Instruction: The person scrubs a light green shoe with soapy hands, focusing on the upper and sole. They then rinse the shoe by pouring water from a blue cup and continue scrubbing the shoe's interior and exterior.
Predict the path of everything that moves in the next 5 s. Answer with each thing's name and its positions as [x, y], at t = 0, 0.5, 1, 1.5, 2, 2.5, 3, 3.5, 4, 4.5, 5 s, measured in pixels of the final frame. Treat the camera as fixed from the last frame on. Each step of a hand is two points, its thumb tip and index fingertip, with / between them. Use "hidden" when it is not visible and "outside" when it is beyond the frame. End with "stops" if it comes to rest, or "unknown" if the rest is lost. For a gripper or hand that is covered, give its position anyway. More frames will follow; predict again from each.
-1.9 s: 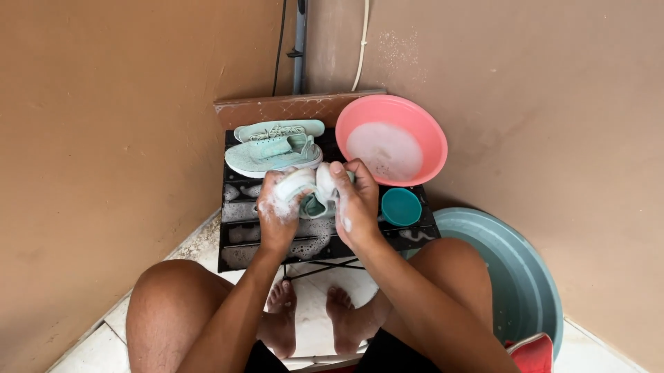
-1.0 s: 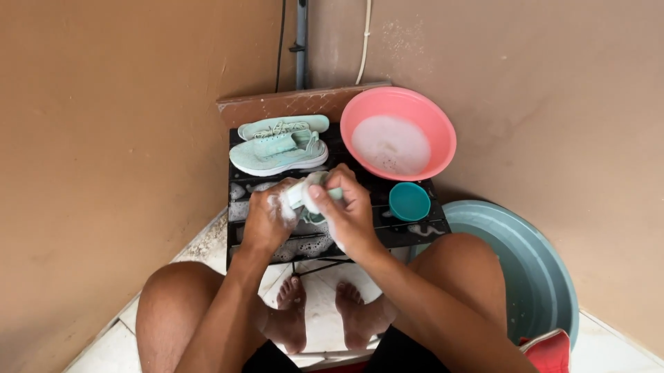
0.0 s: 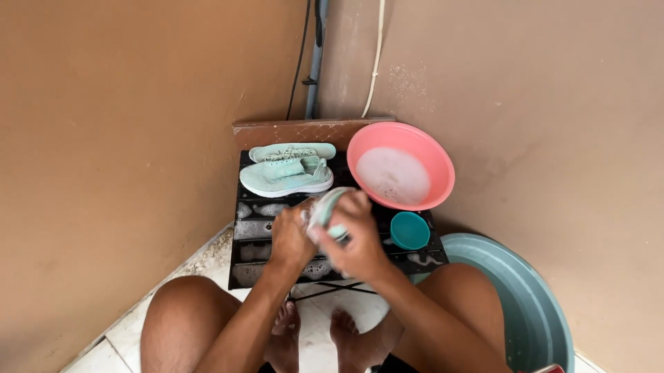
light green sneaker without laces: [324, 210] [325, 225] [322, 222] [314, 223] [316, 224] [315, 229] [311, 232] [318, 226] [331, 223] [341, 214] [335, 209]
mint green scrub brush: [332, 231] [348, 208] [344, 209] [335, 211] [340, 210] [343, 214] [335, 216] [341, 221] [346, 204] [357, 194] [350, 220]
left hand: [317, 225]/[321, 217] [313, 223]/[327, 210] [299, 223]/[308, 212] [310, 222]/[317, 209] [310, 223]/[319, 210] [309, 226]/[324, 219] [300, 230]/[320, 221] [310, 224]/[319, 214] [325, 223]/[328, 214] [351, 223]/[349, 195] [345, 220]/[346, 197]
right hand: [309, 228]/[319, 233] [340, 197]/[343, 212] [334, 203]/[340, 211] [334, 195]/[337, 205] [339, 196]/[342, 206] [339, 199]/[337, 205] [335, 191]/[331, 206] [347, 200]/[338, 208] [350, 186]/[346, 197] [362, 178]/[364, 201] [342, 203]/[352, 219]

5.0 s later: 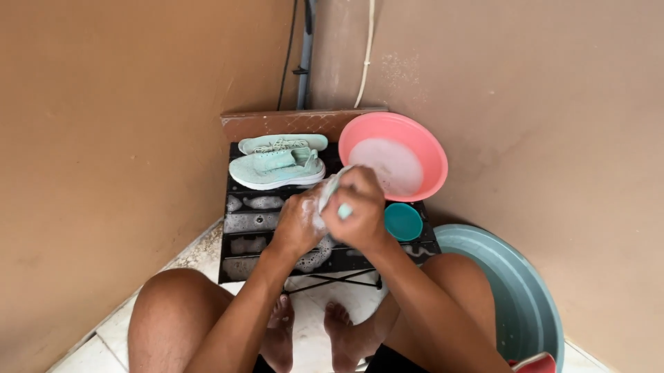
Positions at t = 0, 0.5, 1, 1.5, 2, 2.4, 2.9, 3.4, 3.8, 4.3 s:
light green sneaker without laces: [326, 199] [320, 206] [340, 213] [330, 210] [330, 212] [327, 212] [349, 218] [322, 213] stops
mint green scrub brush: [340, 210] [331, 234] [363, 190] [356, 196] [353, 217] [347, 225] [361, 191] [349, 200] [357, 198] [349, 206]
left hand: [336, 210]/[336, 187] [334, 209]/[335, 203] [350, 219]/[353, 194] [336, 216]/[333, 199] [334, 224]/[331, 202] [342, 218]/[337, 199] [344, 227]/[342, 209] [330, 216]/[328, 201] [332, 213]/[332, 198] [336, 221]/[333, 201]
right hand: [332, 193]/[342, 209] [321, 219]/[327, 230] [355, 178]/[365, 191] [346, 183]/[354, 198] [335, 207]/[354, 224] [324, 213]/[343, 233] [357, 178]/[363, 193] [349, 181]/[352, 195] [357, 173]/[355, 176] [351, 183]/[348, 192]

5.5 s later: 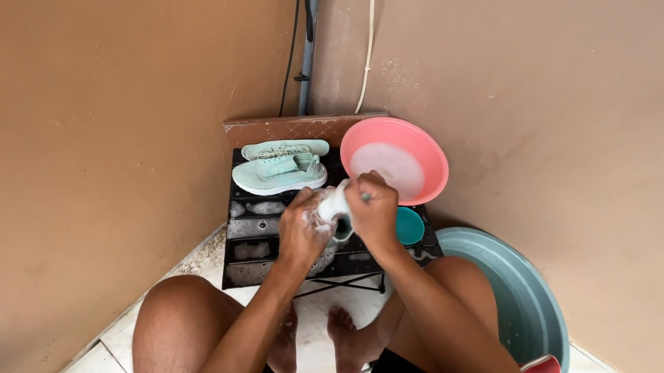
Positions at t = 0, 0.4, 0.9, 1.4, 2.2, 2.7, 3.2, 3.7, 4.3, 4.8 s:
light green sneaker without laces: [334, 212] [331, 210] [324, 221] [322, 229] [318, 223] [325, 221] [323, 221] [317, 225] [324, 224] [322, 220]
mint green scrub brush: [358, 196] [358, 191] [349, 216] [359, 215] [332, 257] [359, 208] [347, 225] [333, 232] [360, 201] [363, 218]
left hand: [340, 216]/[334, 195] [342, 228]/[338, 165] [337, 248]/[331, 206] [340, 242]/[329, 223] [332, 221]/[325, 214] [341, 223]/[327, 217] [337, 219]/[330, 219] [339, 224]/[331, 223] [348, 228]/[332, 219] [343, 233]/[324, 219]
right hand: [350, 182]/[360, 203] [349, 174]/[360, 202] [345, 193]/[359, 218] [354, 198]/[363, 221] [313, 238]/[328, 260] [353, 192]/[363, 213] [338, 206]/[344, 226] [326, 213]/[332, 233] [354, 189]/[356, 206] [354, 200]/[364, 224]

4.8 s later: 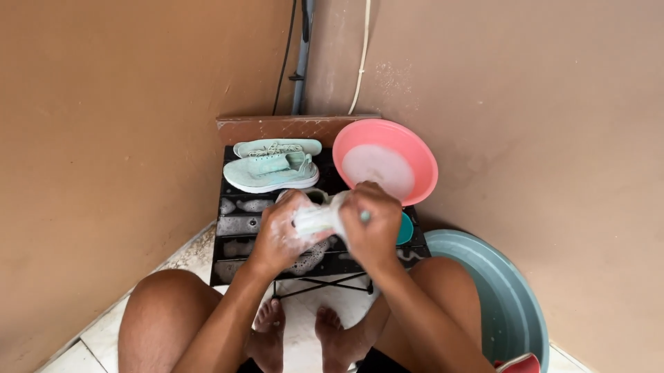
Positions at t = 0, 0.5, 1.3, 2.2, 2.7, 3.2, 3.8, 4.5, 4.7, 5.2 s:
light green sneaker without laces: [313, 217] [315, 210] [316, 221] [320, 228] [317, 229] [291, 233] [324, 239] [313, 247] [314, 251] [328, 207]
mint green scrub brush: [354, 216] [361, 215] [351, 214] [356, 204] [343, 217] [348, 196] [382, 178] stops
small blue plastic cup: [404, 228] [404, 228] [404, 228] [404, 228] [404, 228] [404, 228] [404, 228] [404, 228] [394, 225] [377, 222]
left hand: [334, 229]/[316, 216] [332, 221]/[312, 208] [324, 228]/[321, 216] [340, 238]/[322, 233] [338, 251]/[326, 225] [246, 255]/[266, 231] [323, 251]/[296, 222] [357, 265]/[346, 227] [359, 269]/[351, 222] [332, 233]/[344, 181]
right hand: [346, 198]/[355, 221] [358, 194]/[373, 224] [347, 195]/[356, 216] [351, 194]/[367, 211] [342, 195]/[347, 218] [341, 188]/[347, 190] [382, 177]/[385, 164] [403, 218]/[423, 237] [394, 219]/[391, 212] [388, 224]/[371, 213]

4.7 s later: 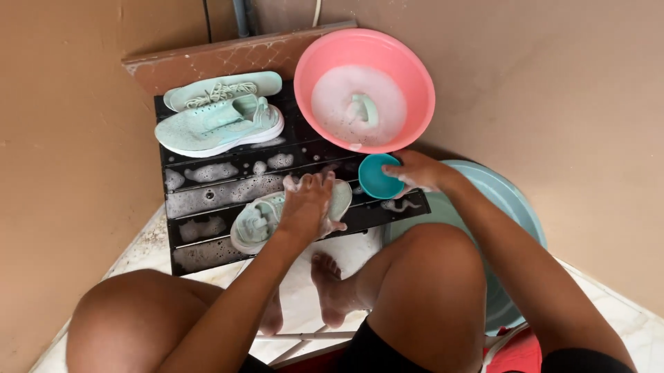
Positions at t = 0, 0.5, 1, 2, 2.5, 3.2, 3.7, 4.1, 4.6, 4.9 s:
light green sneaker without laces: [290, 216] [284, 186] [247, 205] [247, 199] [259, 215] [275, 198] [274, 200] [272, 205] [274, 199] [279, 184]
small blue plastic cup: [382, 176] [358, 184] [308, 127] [296, 125] [314, 120] [297, 102] [283, 100] [270, 112] [265, 134] [292, 132]
left hand: [345, 230]/[331, 175] [298, 214]/[303, 143] [241, 151]/[248, 120] [244, 129]/[254, 128] [285, 171]/[271, 132] [287, 152]/[277, 118] [291, 148]/[284, 106] [298, 155]/[293, 115] [285, 149]/[286, 118] [245, 132]/[251, 126]
right hand: [381, 168]/[378, 155] [373, 183]/[351, 167] [341, 130]/[312, 111] [335, 119]/[312, 91] [347, 131]/[327, 100] [340, 93]/[313, 66] [329, 86]/[292, 49] [330, 110]/[270, 53] [327, 134]/[254, 90] [335, 131]/[307, 76]

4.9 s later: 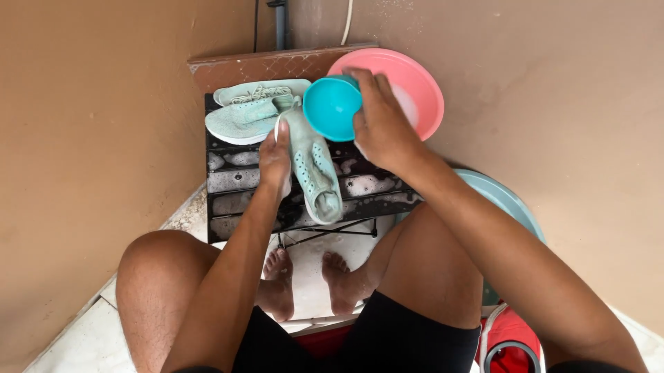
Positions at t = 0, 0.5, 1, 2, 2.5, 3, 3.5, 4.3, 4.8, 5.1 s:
light green sneaker without laces: [310, 166] [336, 184] [321, 176] stops
mint green scrub brush: hidden [310, 79] [310, 79] [310, 79] [310, 79] [310, 79] [374, 107] [370, 113] [379, 99] [367, 96]
small blue plastic cup: [334, 108] [360, 139] [402, 166] [408, 162] [388, 179] [390, 176] stops
left hand: [285, 122]/[287, 122] [334, 157]/[326, 123] [362, 178]/[360, 165] [377, 167]/[378, 145] [380, 189]/[372, 165] [378, 178]/[370, 172] [332, 154]/[326, 157] [323, 178]/[315, 171] [317, 143]/[290, 148] [339, 162]/[293, 138]
right hand: [365, 115]/[347, 70] [376, 139]/[370, 117] [416, 168]/[417, 148] [420, 168]/[422, 149] [396, 187]/[388, 179] [406, 128]/[415, 141] [366, 104]/[377, 110] [369, 122]/[373, 118] [375, 101]/[380, 108] [365, 105]/[372, 109]

